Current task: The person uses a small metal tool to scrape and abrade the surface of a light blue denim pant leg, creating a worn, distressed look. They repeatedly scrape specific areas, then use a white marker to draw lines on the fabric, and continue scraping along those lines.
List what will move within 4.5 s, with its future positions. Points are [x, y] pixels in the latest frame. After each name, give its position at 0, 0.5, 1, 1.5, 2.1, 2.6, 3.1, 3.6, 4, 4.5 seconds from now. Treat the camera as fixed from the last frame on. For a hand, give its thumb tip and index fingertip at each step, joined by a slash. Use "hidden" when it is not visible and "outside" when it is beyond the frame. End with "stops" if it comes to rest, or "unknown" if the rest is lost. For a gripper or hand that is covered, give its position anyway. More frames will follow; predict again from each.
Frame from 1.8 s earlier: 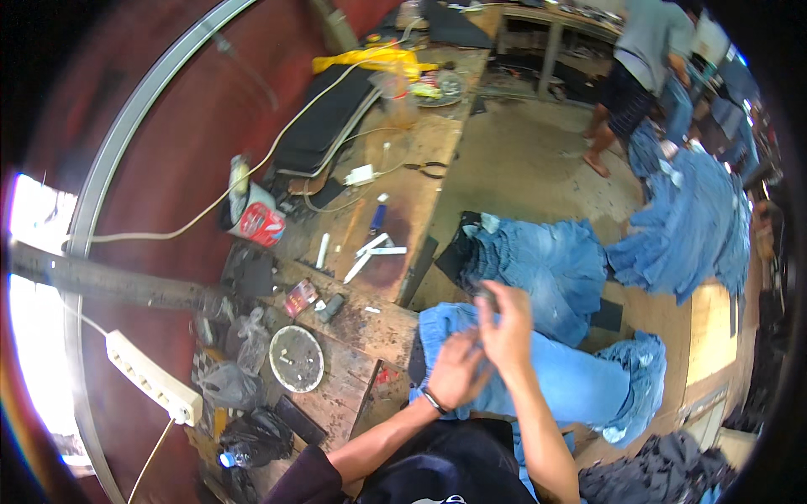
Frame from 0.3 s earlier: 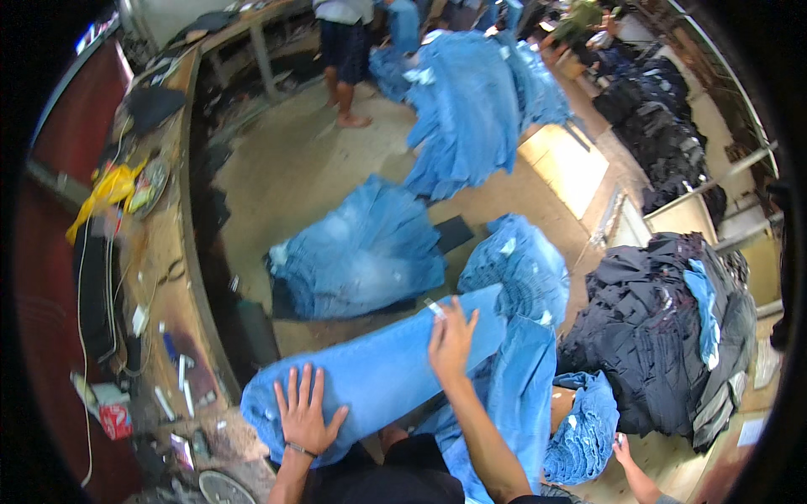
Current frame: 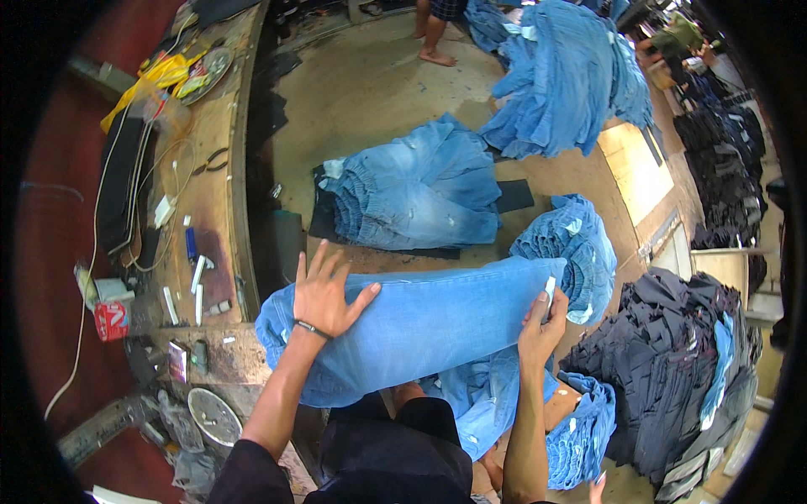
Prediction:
white utility knife: [547, 299] [525, 294] [435, 345] [434, 339] [424, 328] [421, 327] [425, 357] [422, 325] [427, 342] [425, 353]
left hand: [374, 290]/[354, 257] [444, 286]/[426, 283] [447, 283]/[418, 284] [448, 283]/[415, 282] [442, 276]/[405, 273] [441, 271]/[411, 268] stops
right hand: [543, 295]/[543, 289] [528, 291]/[528, 284] [441, 351]/[448, 334] [438, 349]/[444, 331] [433, 343]/[433, 320] [432, 343]/[431, 318] [434, 370]/[436, 346] [435, 338]/[436, 316] [437, 353]/[440, 332] [436, 362]/[438, 339]

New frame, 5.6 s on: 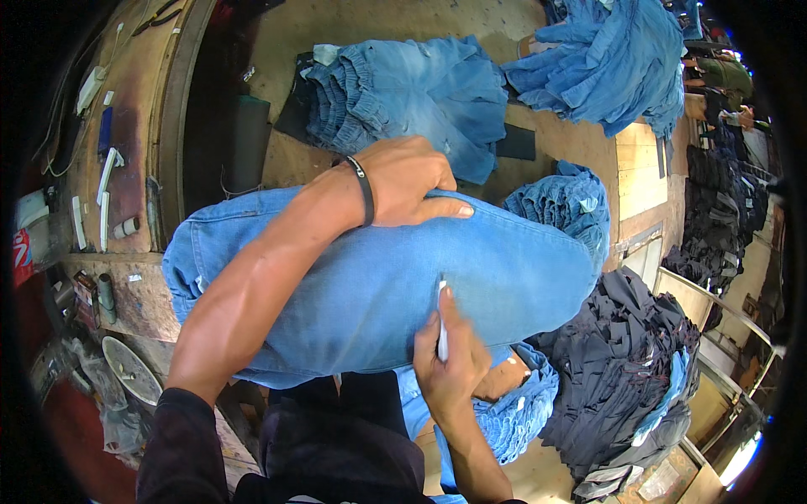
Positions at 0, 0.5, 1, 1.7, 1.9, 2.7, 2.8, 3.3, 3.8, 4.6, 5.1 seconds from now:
light blue jeans: [382, 285] [383, 284] [386, 285] [384, 283] [382, 283] [385, 284] [384, 283] [385, 287] [354, 299] [379, 286] [413, 282]
white utility knife: [443, 320] [449, 312] [451, 325] [453, 314] [453, 311] [456, 311] [456, 309] [476, 363] [160, 210] [124, 202] [124, 202]
small metal scraping tool: [125, 228] [125, 228] [125, 228] [125, 228] [125, 228] [125, 228] [125, 228] [125, 228] [125, 228] [117, 233] [551, 290]
left hand: [467, 214]/[417, 200] [466, 214]/[416, 200] [464, 213]/[414, 198] [466, 212]/[415, 198] [466, 212]/[414, 199] [463, 212]/[411, 199] [465, 211]/[416, 199] [463, 210]/[412, 203] [260, 318]/[226, 289] [279, 329]/[259, 291] [338, 294]/[326, 252]
right hand: [434, 321]/[447, 295] [439, 307]/[456, 278] [442, 326]/[456, 302] [446, 311]/[463, 285] [443, 311]/[459, 284] [448, 305]/[465, 279] [447, 305]/[463, 277] [464, 354]/[489, 334] [185, 213]/[183, 192] [144, 229]/[145, 210] [544, 293]/[540, 280]

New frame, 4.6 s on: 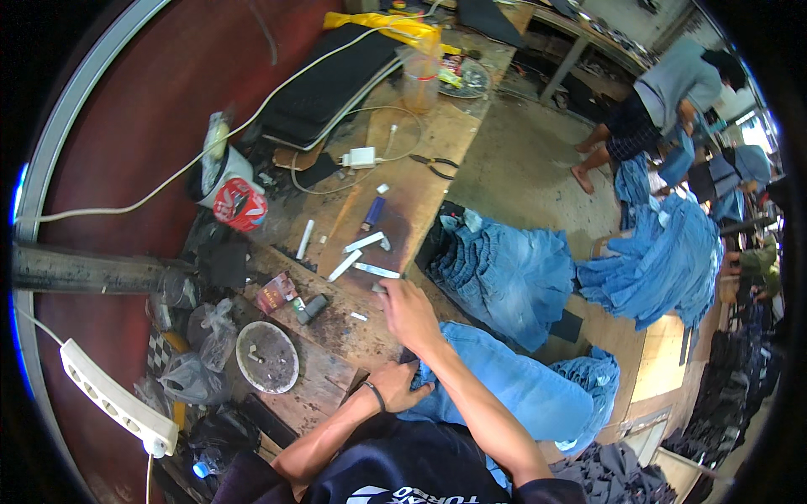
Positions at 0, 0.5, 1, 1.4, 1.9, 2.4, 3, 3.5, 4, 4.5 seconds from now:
small metal scraping tool: [380, 289] [564, 412] [540, 411] [539, 421] [523, 427] stops
left hand: [434, 386]/[418, 363] [469, 381]/[466, 359] [446, 361]/[446, 363] [487, 386]/[480, 388] [481, 404]/[481, 407] [496, 411]/[495, 406] [481, 420]/[483, 409] [481, 412]/[482, 406] [482, 410]/[483, 404] [483, 410]/[483, 399]
right hand: [388, 296]/[392, 286] [560, 416]/[559, 409] [536, 409]/[532, 405] [533, 409]/[525, 414] [516, 407]/[505, 427] [513, 408]/[502, 427] [504, 420]/[497, 422] [497, 414]/[493, 421] [495, 412]/[496, 423] [493, 418]/[495, 429]

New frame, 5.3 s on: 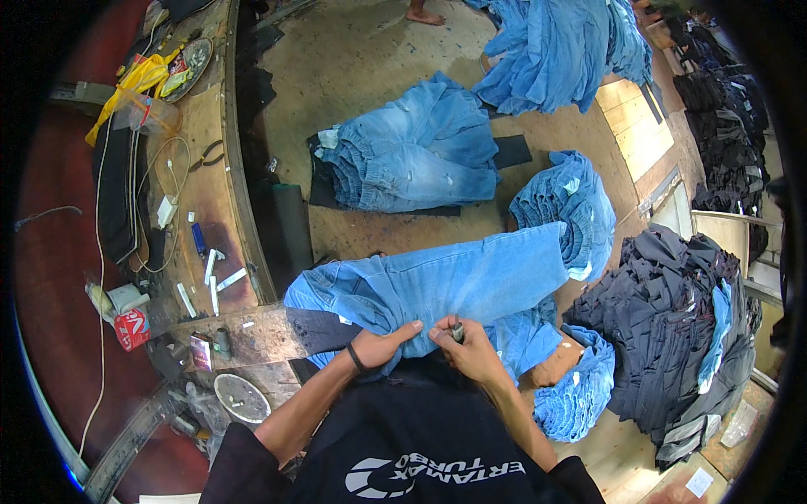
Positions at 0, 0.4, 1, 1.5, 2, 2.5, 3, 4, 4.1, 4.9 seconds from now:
left hand: [418, 324]/[420, 312] [417, 324]/[421, 318] [421, 324]/[424, 317] [420, 325]/[423, 315] [423, 322]/[424, 316] [421, 325]/[423, 317] [420, 324]/[423, 315] [419, 327]/[424, 319] [420, 328]/[424, 320] [385, 326]/[403, 328]
right hand: [432, 331]/[435, 338] [436, 329]/[434, 335] [436, 327]/[436, 337] [437, 330]/[438, 338] [436, 329]/[436, 337] [434, 330]/[435, 341] [432, 328]/[434, 339] [436, 330]/[439, 333] [436, 329]/[441, 331] [438, 346]/[445, 338]

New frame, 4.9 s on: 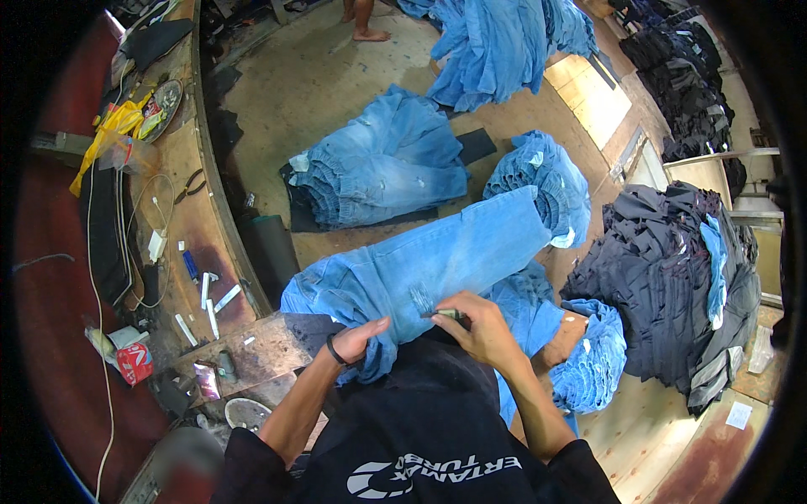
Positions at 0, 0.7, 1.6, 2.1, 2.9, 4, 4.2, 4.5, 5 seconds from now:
small metal scraping tool: [449, 314] [461, 283] [446, 278] [463, 283] [454, 298] [452, 318] [454, 317] [462, 306] [453, 292]
left hand: [382, 317]/[400, 319] [381, 316]/[399, 316] [382, 318]/[399, 317] [381, 316]/[400, 318] [415, 309]/[414, 294] [399, 318]/[408, 318] stops
right hand: [436, 320]/[442, 312] [438, 296]/[443, 290] [438, 278]/[440, 272] [442, 291]/[448, 284] [440, 297]/[445, 298] [446, 317]/[453, 311] [448, 315]/[454, 310] [446, 314]/[451, 309] [443, 296]/[448, 291]

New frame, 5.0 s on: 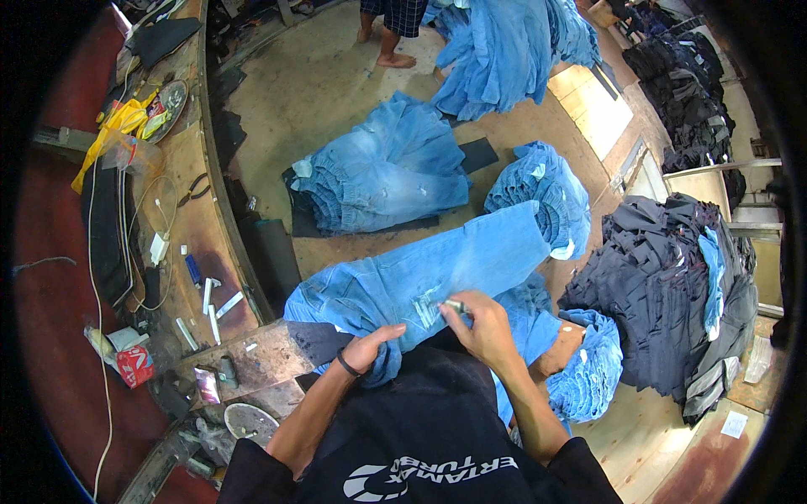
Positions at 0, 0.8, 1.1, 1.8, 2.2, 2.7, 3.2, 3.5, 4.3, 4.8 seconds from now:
small metal scraping tool: [455, 305] [464, 293] [479, 304] [475, 316] [465, 328] [439, 352] [432, 352] [440, 331] [474, 300] [435, 289]
left hand: [397, 326]/[408, 326] [398, 329]/[406, 327] [390, 319]/[410, 323] [376, 313]/[398, 313] [376, 314]/[396, 315] [375, 314]/[398, 312] [377, 315]/[402, 319] [379, 315]/[404, 324] [316, 328]/[309, 318] [430, 333]/[380, 279]
right hand: [446, 309]/[451, 303] [441, 300]/[447, 293] [463, 305]/[468, 301] [458, 318]/[463, 314] [460, 327]/[467, 312] [432, 354]/[436, 330] [424, 350]/[424, 327] [425, 333]/[430, 312] [465, 300]/[462, 291] [428, 293]/[423, 291]

